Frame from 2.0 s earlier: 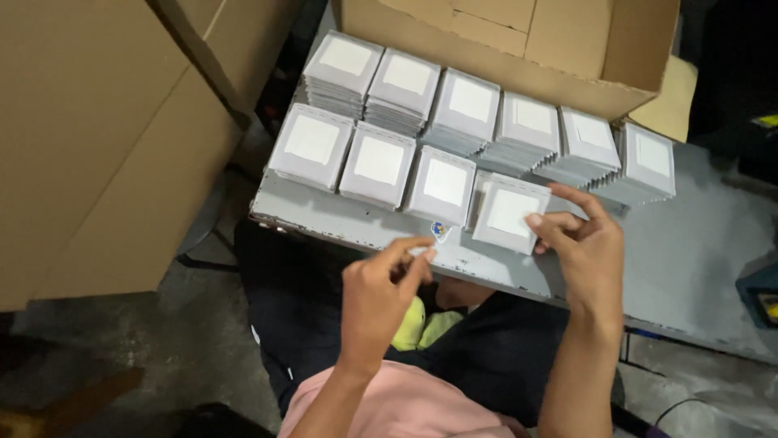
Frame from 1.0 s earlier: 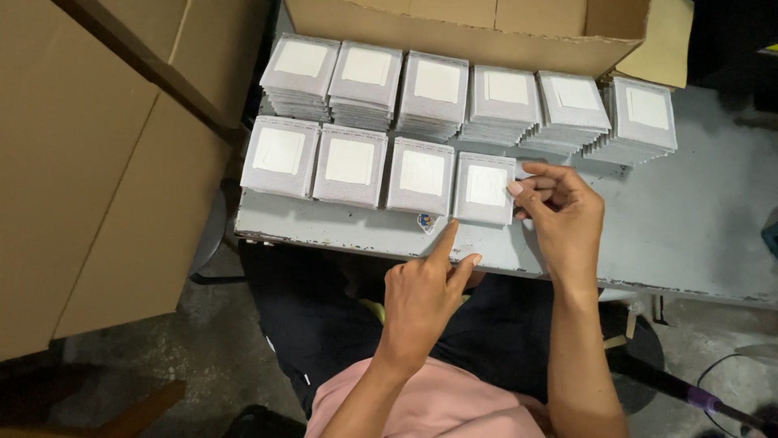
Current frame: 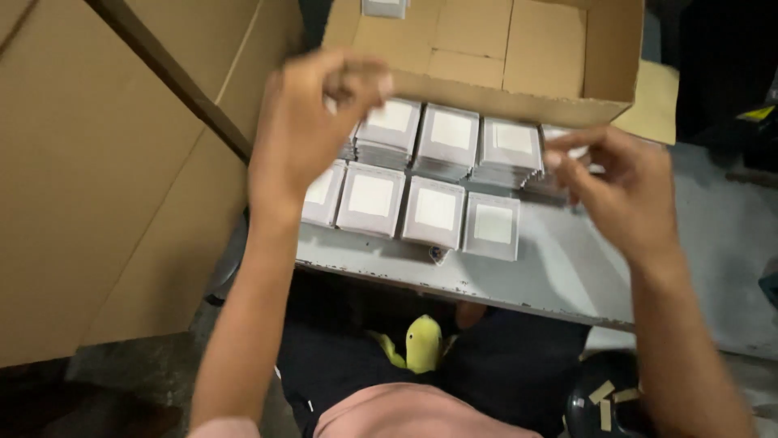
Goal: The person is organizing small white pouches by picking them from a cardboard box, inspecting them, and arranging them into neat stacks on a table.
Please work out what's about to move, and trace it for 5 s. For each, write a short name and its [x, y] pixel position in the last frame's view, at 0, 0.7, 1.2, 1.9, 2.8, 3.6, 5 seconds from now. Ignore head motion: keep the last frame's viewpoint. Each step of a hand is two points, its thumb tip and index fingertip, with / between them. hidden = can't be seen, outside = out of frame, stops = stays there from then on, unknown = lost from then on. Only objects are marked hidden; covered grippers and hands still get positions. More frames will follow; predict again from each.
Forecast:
small white pouch: [384, 5] [384, 5] [384, 5] outside outside [495, 178] [537, 159]
left hand: [391, 82]/[388, 66] outside outside outside outside [496, 142]/[497, 171] [556, 183]/[529, 169]
right hand: [548, 158]/[552, 149] outside/[437, 1] outside outside outside [533, 140]/[517, 153] [562, 167]/[560, 168]

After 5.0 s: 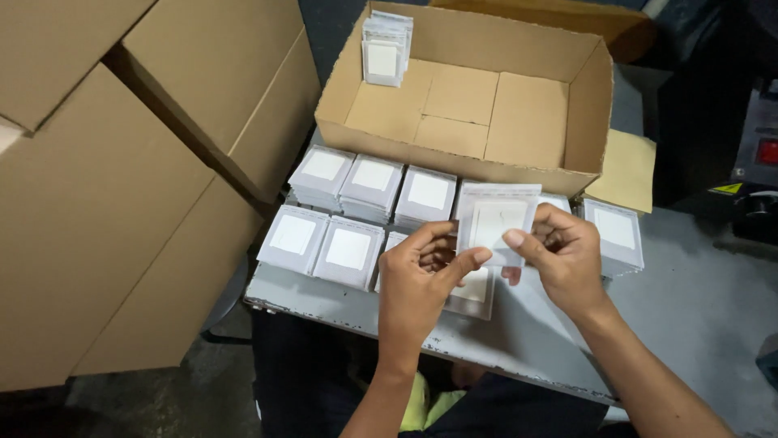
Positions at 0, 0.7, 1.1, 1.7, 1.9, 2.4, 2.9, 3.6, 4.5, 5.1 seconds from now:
small white pouch: [497, 224] [491, 223] [473, 238] [477, 245] [469, 240] [480, 272] [471, 277] [467, 279] [466, 255] [468, 256]
left hand: [490, 254]/[469, 238] [459, 253]/[454, 235] [451, 248]/[449, 242] [469, 268]/[450, 246] [462, 263]/[443, 245] [443, 255]/[444, 237] [469, 267]/[453, 247] [454, 259]/[449, 266] [460, 267]/[436, 240] [451, 263]/[421, 229]
right hand: [509, 236]/[508, 237] [491, 245]/[499, 210] [499, 228]/[493, 246] [490, 236]/[530, 261] [478, 262]/[475, 225] [479, 267]/[484, 257] [479, 257]/[483, 220] [474, 261]/[474, 249] [463, 256]/[470, 249] [474, 260]/[472, 227]

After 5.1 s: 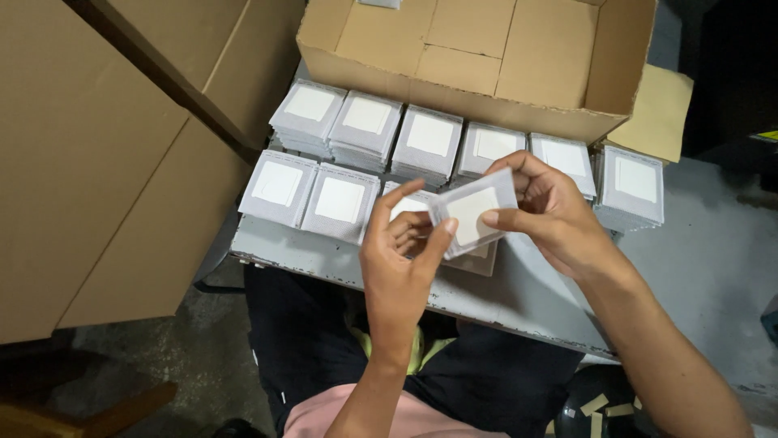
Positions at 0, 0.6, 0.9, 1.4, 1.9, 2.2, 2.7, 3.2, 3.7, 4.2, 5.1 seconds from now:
small white pouch: [474, 213] [461, 213] [470, 202] [459, 213] [498, 221] [471, 242] [461, 242] [459, 228] stops
small white pouch: [381, 2] [381, 2] [381, 2] [381, 2] [381, 2] [381, 2] [381, 2] [381, 2] [381, 2] [381, 2] outside
left hand: [456, 222]/[422, 181] [452, 223]/[405, 182] [451, 225]/[411, 189] [433, 226]/[406, 211] [392, 253]/[383, 226] [394, 277]/[388, 260] [430, 307]/[431, 286] [418, 306]/[420, 282] [424, 305]/[423, 278] [420, 110]/[412, 76] outside
right hand: [481, 217]/[481, 180] [463, 237]/[462, 202] [483, 211]/[481, 181] [481, 215]/[472, 186] [522, 221]/[547, 194] [489, 243]/[523, 211] [473, 245]/[501, 227] [501, 244]/[505, 238] [512, 242]/[516, 236] [469, 143]/[467, 119] outside

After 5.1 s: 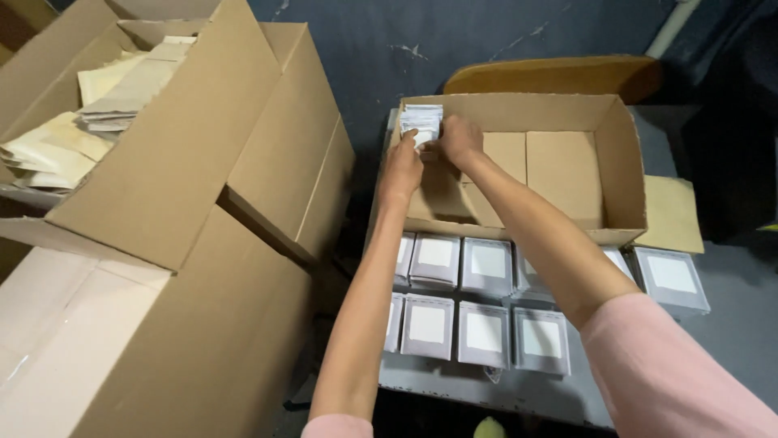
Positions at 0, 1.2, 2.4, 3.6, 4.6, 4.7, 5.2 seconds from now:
small white pouch: [423, 137] [541, 295] [507, 298] [527, 313] [518, 337] stops
left hand: [413, 153]/[416, 132] [513, 268]/[515, 277] [511, 332]/[490, 310] [507, 324]/[495, 313] [506, 319]/[500, 311] [509, 320]/[503, 314] [502, 311]/[504, 317]
right hand: [437, 137]/[439, 137] [557, 264]/[548, 266] [518, 323]/[524, 300] [520, 328]/[531, 313] [525, 323]/[542, 291] [524, 322]/[541, 290] [523, 318]/[541, 285]

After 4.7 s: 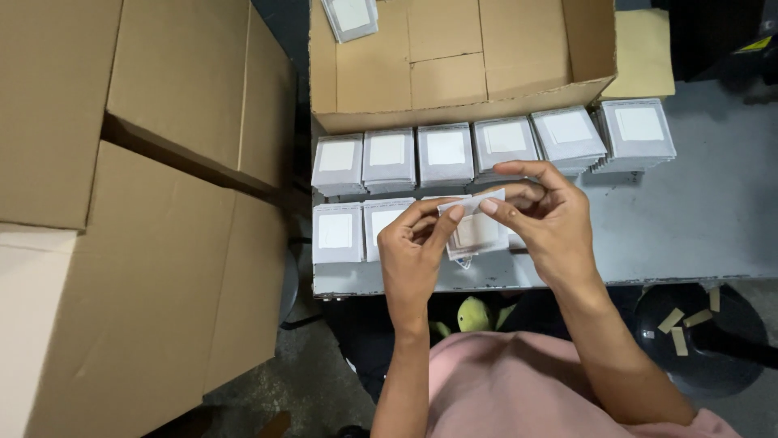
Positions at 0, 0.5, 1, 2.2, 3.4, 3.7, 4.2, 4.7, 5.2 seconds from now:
small white pouch: [475, 225] [478, 227] [473, 223] [488, 208] [509, 202] [511, 186] [499, 188] [554, 183] [508, 219]
left hand: [464, 207]/[459, 202] [457, 199]/[462, 204] [457, 201]/[439, 183] [489, 230]/[450, 186] [468, 221]/[472, 217] [479, 221]/[468, 197] [469, 231]/[462, 203] [474, 237]/[463, 228] [454, 240]/[450, 216]
right hand: [483, 206]/[499, 168] [482, 202]/[499, 162] [473, 224]/[483, 173] [495, 224]/[496, 208] [531, 214]/[535, 204] [521, 223]/[538, 191] [522, 229]/[527, 190] [548, 202]/[558, 186] [520, 233]/[525, 205]

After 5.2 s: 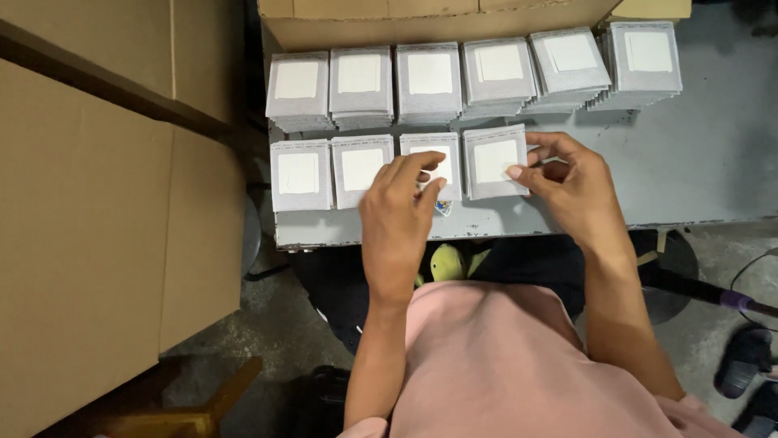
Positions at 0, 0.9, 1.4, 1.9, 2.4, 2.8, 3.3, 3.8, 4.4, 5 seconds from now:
left hand: [442, 183]/[440, 153] [443, 180]/[445, 152] [443, 153]/[447, 141] outside outside outside outside outside outside outside
right hand: [512, 176]/[519, 143] [514, 170]/[531, 136] [529, 159]/[538, 121] [492, 28]/outside outside outside outside outside outside outside

